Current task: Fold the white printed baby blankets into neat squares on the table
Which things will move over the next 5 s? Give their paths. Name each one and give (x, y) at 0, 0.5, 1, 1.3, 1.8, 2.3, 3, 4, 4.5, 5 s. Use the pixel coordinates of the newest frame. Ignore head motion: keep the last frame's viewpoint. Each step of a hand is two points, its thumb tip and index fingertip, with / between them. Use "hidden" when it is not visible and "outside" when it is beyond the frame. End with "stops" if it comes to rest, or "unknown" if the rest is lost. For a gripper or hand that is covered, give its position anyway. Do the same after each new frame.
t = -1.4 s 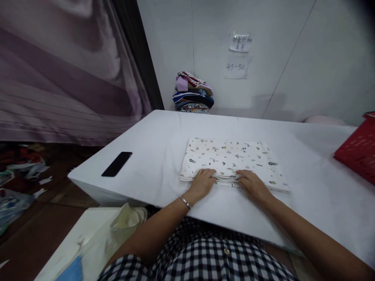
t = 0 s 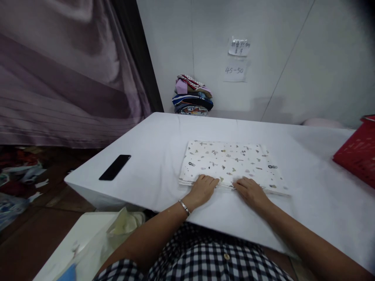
white printed baby blanket: (230, 164) (231, 164) (232, 164) (232, 164) (227, 163) (226, 163) (225, 163) (226, 163) (230, 168) (228, 171)
left hand: (212, 186)/(217, 184) (207, 185)/(213, 182) (192, 181)/(197, 178) (186, 181)/(194, 176) (181, 182)/(192, 175) (185, 183)/(195, 176) (198, 186)/(204, 179) (198, 185)/(203, 180) (189, 183)/(197, 179) (186, 175)/(188, 168)
right hand: (238, 188)/(232, 186) (236, 188)/(229, 185) (233, 190)/(224, 186) (233, 190)/(224, 186) (241, 191)/(232, 185) (291, 189)/(285, 186) (279, 185)/(287, 193) (280, 186)/(286, 192) (287, 189)/(288, 186) (256, 179)/(254, 165)

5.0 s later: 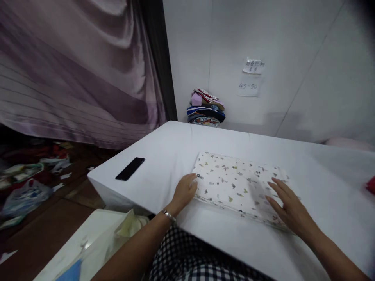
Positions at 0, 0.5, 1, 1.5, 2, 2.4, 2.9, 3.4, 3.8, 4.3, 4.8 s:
white printed baby blanket: (239, 186) (239, 185) (239, 184) (235, 184) (233, 182) (233, 182) (232, 181) (257, 183) (269, 187) (270, 189) (270, 190)
left hand: (195, 184)/(197, 177) (200, 170)/(202, 176) (198, 176)/(192, 180) (197, 173)/(193, 179) (196, 164)/(198, 174) (198, 170)/(196, 176) (199, 170)/(198, 176) (241, 153)/(236, 157) (298, 188)/(294, 196) (264, 194)/(261, 183) (264, 196)/(263, 190)
right hand: (270, 198)/(267, 182) (254, 197)/(254, 185) (254, 195)/(253, 185) (233, 171)/(236, 164) (232, 166)/(235, 160) (230, 166)/(232, 160) (257, 173)/(260, 167) (235, 176)/(232, 170) (297, 182)/(279, 181) (286, 182)/(288, 173) (286, 187)/(291, 181)

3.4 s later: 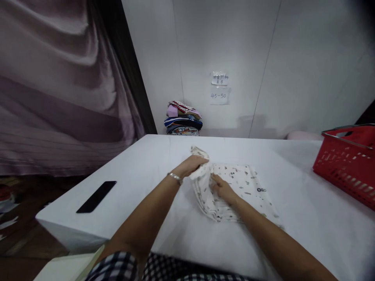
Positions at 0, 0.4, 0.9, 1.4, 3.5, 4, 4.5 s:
white printed baby blanket: (226, 187) (241, 187) (243, 189) (244, 190) (217, 191) (206, 137) (205, 188)
left hand: (209, 161)/(206, 166) (263, 184)/(261, 192) (236, 196)/(234, 186) (237, 198)/(236, 192) (185, 160)/(183, 160) (160, 138)/(158, 132) (154, 213)/(159, 206)
right hand: (211, 183)/(209, 177) (261, 179)/(249, 180) (254, 180)/(257, 171) (256, 184)/(261, 177) (248, 168)/(244, 168) (258, 155)/(252, 151) (260, 211)/(249, 206)

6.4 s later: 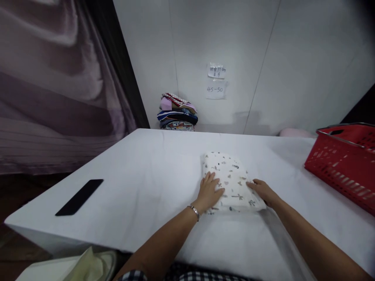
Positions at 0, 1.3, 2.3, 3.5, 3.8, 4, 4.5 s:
white printed baby blanket: (230, 182) (227, 184) (225, 186) (218, 179) stops
left hand: (223, 189)/(220, 179) (224, 179)/(219, 169) (218, 163)/(214, 156) (195, 189)/(194, 181) (192, 196)/(197, 185) stops
right hand: (246, 180)/(248, 182) (229, 165)/(231, 159) (222, 165)/(224, 158) (247, 206)/(244, 201) (238, 213)/(237, 204) (237, 209)/(235, 204) (235, 208)/(235, 207)

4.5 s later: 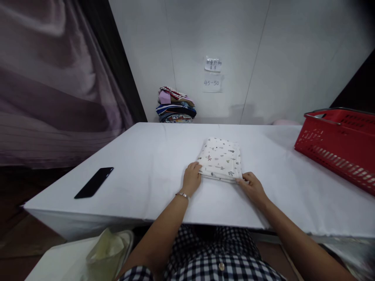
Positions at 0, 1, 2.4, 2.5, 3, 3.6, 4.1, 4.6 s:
left hand: (197, 175)/(203, 167) (228, 184)/(230, 173) (205, 173)/(211, 170) (194, 168)/(201, 165) (197, 175)/(202, 168) (198, 171)/(199, 168) stops
right hand: (238, 180)/(237, 180) (238, 160)/(240, 170) unknown

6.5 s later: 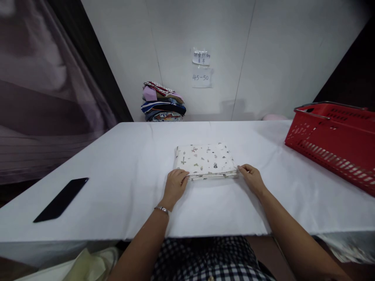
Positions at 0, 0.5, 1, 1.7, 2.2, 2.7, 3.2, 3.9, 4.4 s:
right hand: (240, 167)/(240, 172) (234, 169)/(237, 173) (236, 167)/(239, 172) (234, 170)/(235, 172) (237, 169)/(242, 172) (235, 171)/(239, 172) (234, 163)/(237, 163) (233, 174)/(238, 174) unknown

